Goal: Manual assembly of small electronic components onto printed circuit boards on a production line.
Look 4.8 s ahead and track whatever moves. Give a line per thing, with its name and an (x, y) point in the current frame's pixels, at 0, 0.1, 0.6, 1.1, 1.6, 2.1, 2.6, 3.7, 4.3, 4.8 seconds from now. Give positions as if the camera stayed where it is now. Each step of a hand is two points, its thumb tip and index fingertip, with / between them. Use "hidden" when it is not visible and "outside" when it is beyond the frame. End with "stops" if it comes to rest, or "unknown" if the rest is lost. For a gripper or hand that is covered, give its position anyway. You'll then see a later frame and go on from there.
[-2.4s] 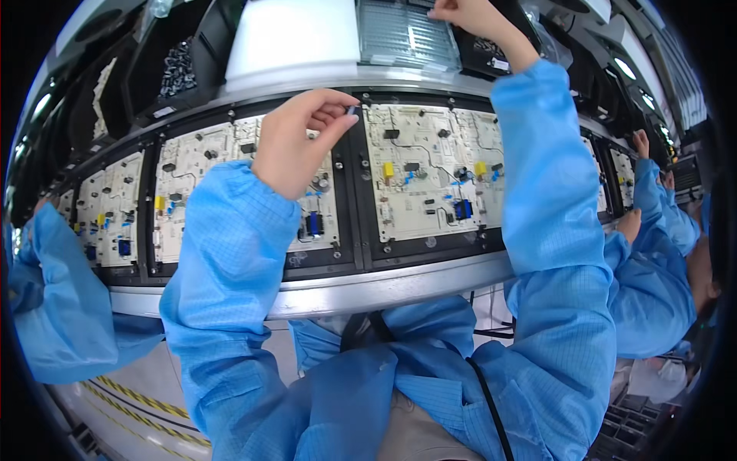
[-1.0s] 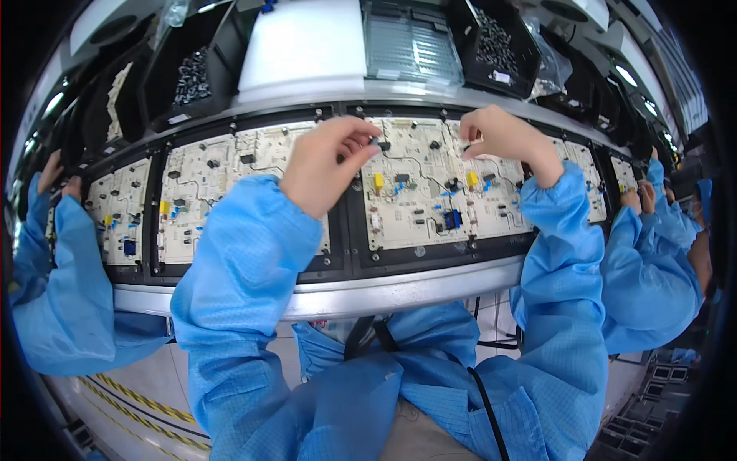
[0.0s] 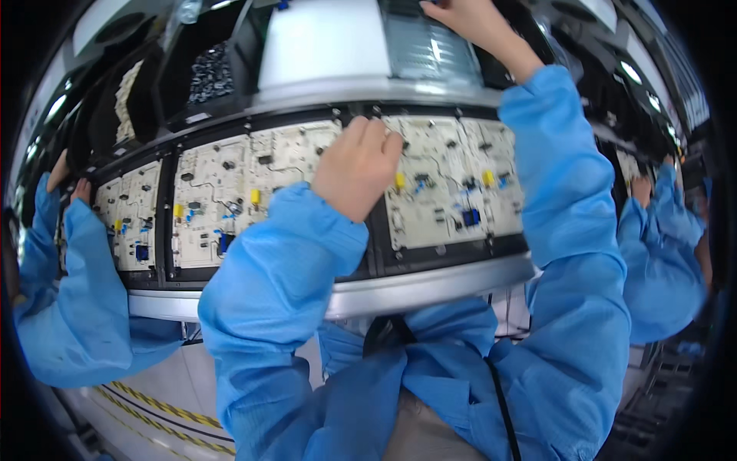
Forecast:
blue and black transformer: (439, 2) (514, 42) (569, 196) (569, 199) (570, 200) (576, 220) (574, 212) (542, 211) stops
small black capacitor: hidden hidden (522, 217) (510, 206) (511, 210) stops
left hand: (384, 156)/(387, 148) (410, 170)/(414, 161) (519, 224)/(520, 212) (515, 219)/(516, 207) (520, 219)/(519, 211) (523, 207)/(517, 186) (211, 43)/(208, 38) (226, 78)/(223, 76) (241, 80)/(236, 77) (236, 76)/(238, 67)
right hand: (436, 2)/outside (509, 52)/(519, 42) (563, 201)/(571, 194) (564, 204)/(573, 195) (565, 205)/(574, 196) (569, 226)/(578, 210) (567, 224)/(573, 203) (545, 219)/(543, 198) (543, 223)/(544, 202) (541, 78)/(540, 70)

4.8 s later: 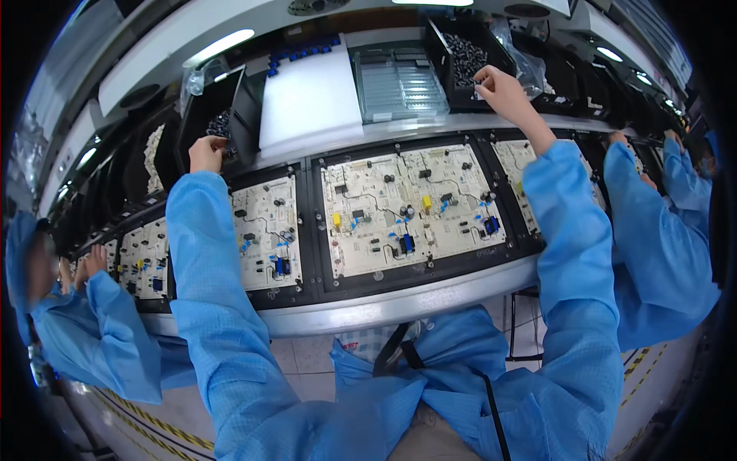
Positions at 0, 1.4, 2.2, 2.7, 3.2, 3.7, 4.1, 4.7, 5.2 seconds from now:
small black capacitor: (476, 88) (536, 150) (535, 155) hidden hidden hidden hidden hidden hidden
small black capacitor: (226, 149) (310, 170) (354, 179) (394, 192) (420, 200) (506, 223) (551, 216) (537, 205) hidden
left hand: (218, 149)/(219, 141) (313, 176)/(319, 164) (358, 188)/(359, 173) (397, 199)/(398, 185) (419, 206)/(424, 194) (503, 231)/(504, 217) (549, 224)/(547, 214) (547, 214)/(541, 205) (551, 214)/(545, 208)
right hand: (476, 88)/(475, 80) (538, 152)/(538, 149) (538, 158)/(540, 154) (432, 63)/(438, 62) (430, 54)/(432, 51) (559, 118)/(563, 125) (553, 125)/(555, 129) (553, 128)/(555, 130) (554, 131)/(556, 130)

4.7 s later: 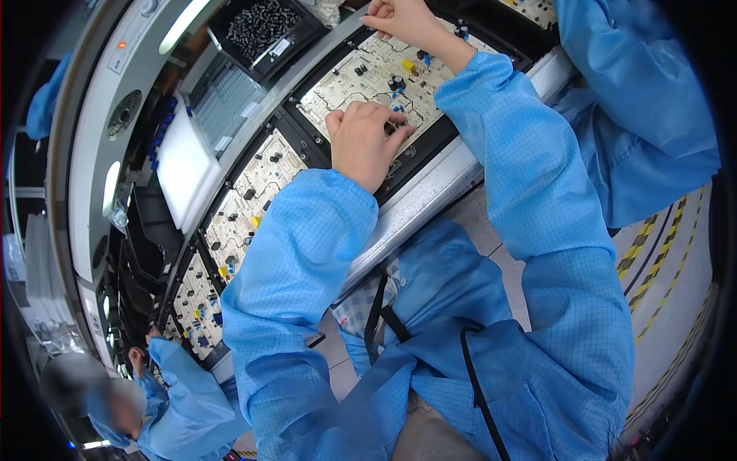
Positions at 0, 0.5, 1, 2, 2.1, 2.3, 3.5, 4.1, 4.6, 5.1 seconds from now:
blue and black transformer: hidden hidden hidden hidden hidden hidden (157, 139) (271, 95) (443, 84) (413, 96)
small black capacitor: (363, 20) (365, 24) (325, 86) (323, 111) (321, 118) hidden hidden hidden hidden hidden
left hand: (411, 129)/(399, 123) (418, 126)/(406, 122) (387, 139)/(383, 135) (149, 244)/(149, 240) (161, 247)/(160, 242) (176, 225)/(176, 223) (184, 227)/(184, 222) (163, 223)/(162, 224) (154, 216)/(157, 216) (143, 226)/(146, 220)
right hand: (368, 18)/(376, 16) (368, 22)/(374, 18) (326, 82)/(322, 77) (323, 112)/(318, 106) (327, 115)/(320, 108) (230, 116)/(225, 106) (167, 141)/(148, 143) (284, 96)/(248, 88) (444, 78)/(434, 71) (418, 102)/(402, 86)

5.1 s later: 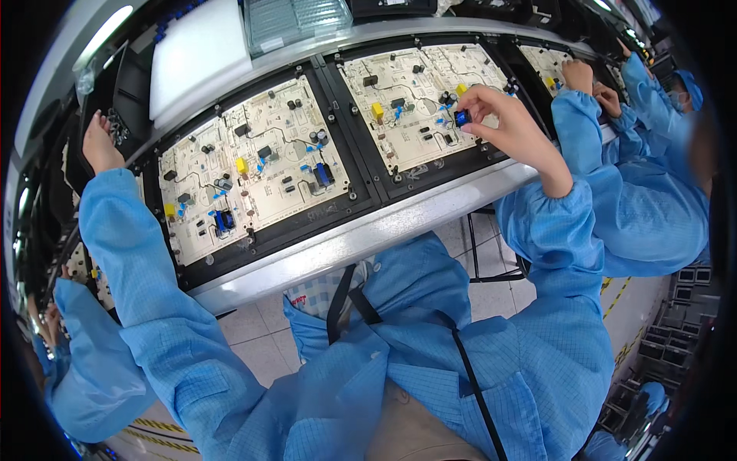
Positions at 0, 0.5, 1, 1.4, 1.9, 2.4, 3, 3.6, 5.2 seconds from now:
blue and black transformer: (463, 119) (455, 123) (456, 127) stops
small black capacitor: hidden hidden (139, 107) (158, 102) (189, 100) (204, 98) (196, 102) (204, 104) (245, 91)
small black capacitor: hidden hidden hidden hidden hidden hidden (474, 44) (479, 60) hidden
left hand: (94, 117)/(99, 113) (85, 123)/(96, 104) (130, 116)/(142, 99) (152, 115)/(157, 94) (183, 108)/(190, 88) (201, 107)/(208, 90) (189, 106)/(201, 93) (197, 109)/(205, 98) (243, 95)/(247, 83)
right hand: (467, 126)/(461, 106) (465, 133)/(454, 108) (465, 138)/(453, 112) (468, 139)/(449, 108) outside outside (476, 41)/(479, 42) (482, 62)/(481, 58) outside

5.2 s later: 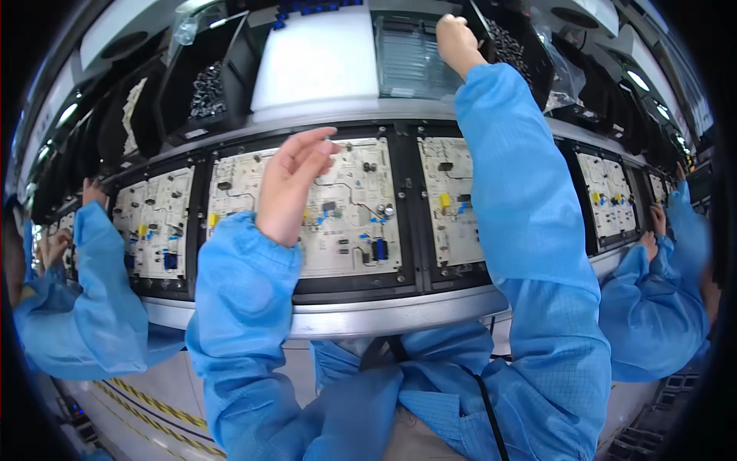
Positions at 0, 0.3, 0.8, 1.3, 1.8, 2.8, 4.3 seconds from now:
small black capacitor: (328, 141) (327, 137) (301, 129) (276, 121) (287, 124) (347, 153) (358, 142)
small black capacitor: hidden hidden (513, 122) (510, 161) (511, 168) hidden hidden
left hand: (326, 145)/(331, 132) (326, 141)/(331, 127) (297, 136)/(304, 120) (270, 129)/(275, 110) (286, 133)/(288, 114) (345, 177)/(355, 147) (354, 149)/(361, 133)
right hand: (446, 32)/(447, 27) (447, 33)/(446, 32) (517, 124)/(520, 116) (514, 165)/(512, 156) (517, 173)/(517, 163) (348, 11)/(351, 2) (577, 168)/(573, 157)

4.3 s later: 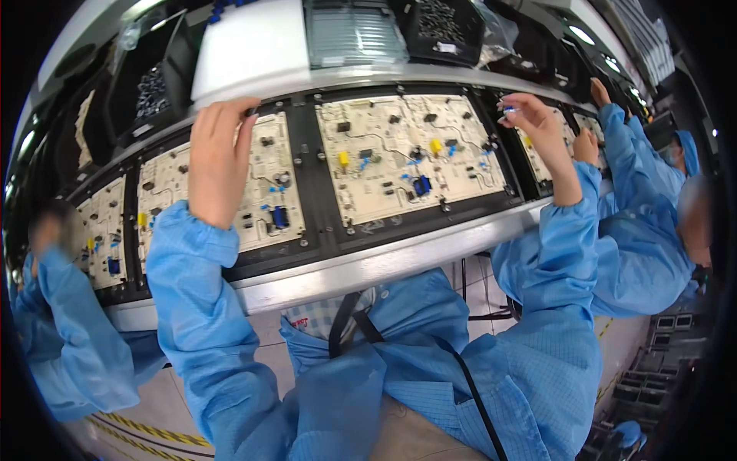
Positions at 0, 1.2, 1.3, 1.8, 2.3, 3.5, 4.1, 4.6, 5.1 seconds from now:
blue and black transformer: (508, 109) (500, 168) (498, 167) (497, 168) stops
small black capacitor: (252, 112) (477, 179) (478, 178) (478, 177) (476, 176) hidden (474, 178) hidden hidden
left hand: (250, 120)/(253, 103) (477, 186)/(474, 175) (478, 186)/(475, 175) (479, 185)/(477, 174) (479, 183)/(474, 173) (481, 187)/(480, 176) (476, 185)/(471, 176) stops
right hand: (510, 113)/(504, 102) (499, 178)/(495, 155) (499, 176)/(494, 155) (499, 178)/(493, 156) (501, 180)/(493, 157) (498, 180)/(493, 160) (519, 94)/(518, 74) (483, 7)/(483, 2) (432, 30)/(438, 23)

